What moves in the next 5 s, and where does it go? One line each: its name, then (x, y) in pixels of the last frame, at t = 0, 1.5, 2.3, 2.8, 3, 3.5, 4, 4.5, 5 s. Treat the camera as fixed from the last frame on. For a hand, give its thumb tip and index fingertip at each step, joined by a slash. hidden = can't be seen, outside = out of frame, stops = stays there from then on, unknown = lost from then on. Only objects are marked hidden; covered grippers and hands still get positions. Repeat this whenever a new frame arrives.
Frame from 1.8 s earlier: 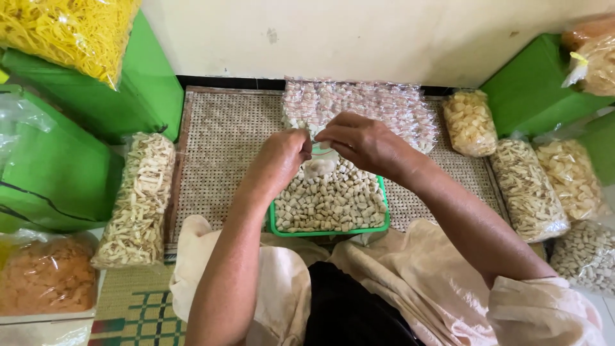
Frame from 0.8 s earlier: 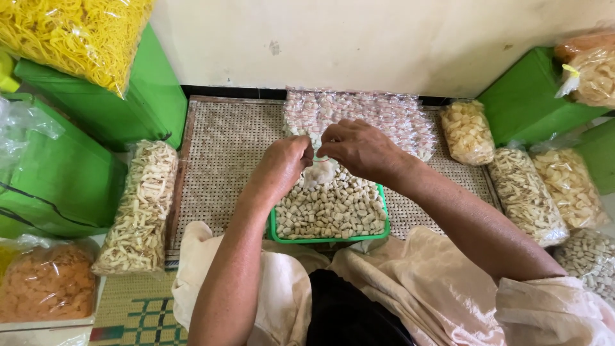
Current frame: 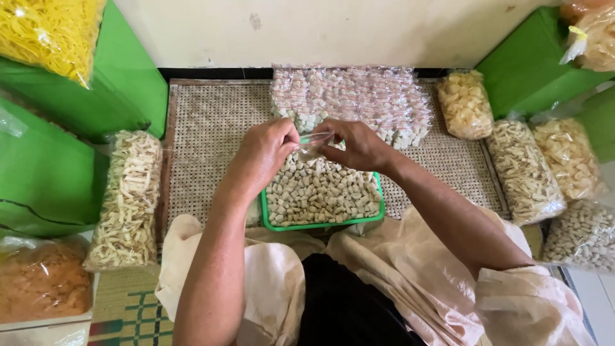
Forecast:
small clear zip bag of white snacks: (310, 150) (309, 145) (317, 147) (320, 155) (317, 158) (316, 159) (319, 160) (314, 156) (311, 156)
small white snack piece: hidden hidden (363, 129) (319, 135) hidden hidden hidden hidden hidden
left hand: (294, 149)/(292, 144) (292, 147)/(290, 144) (299, 148)/(298, 144) (306, 153)/(303, 150) (308, 153)/(302, 150) (304, 152)/(300, 149) stops
right hand: (318, 151)/(310, 136) (365, 197)/(370, 190) (368, 131)/(366, 127) (326, 141)/(321, 126) (322, 143)/(317, 136) (328, 154)/(322, 143) (325, 148)/(322, 147) (317, 156)/(316, 138) (318, 156)/(303, 118)

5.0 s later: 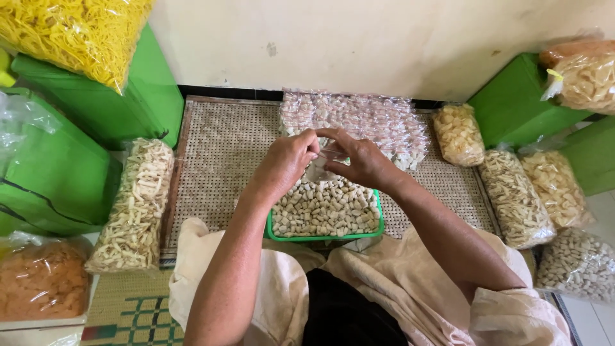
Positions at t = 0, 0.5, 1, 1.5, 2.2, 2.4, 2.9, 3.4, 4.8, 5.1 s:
right hand: (328, 166)/(317, 130) (328, 163)/(315, 132) (330, 165)/(326, 141) (326, 164)/(323, 148) (333, 194)/(325, 184) (327, 197)/(321, 190) (331, 204)/(330, 201) (355, 131)/(354, 123) (334, 158)/(327, 147) (334, 156)/(332, 151)

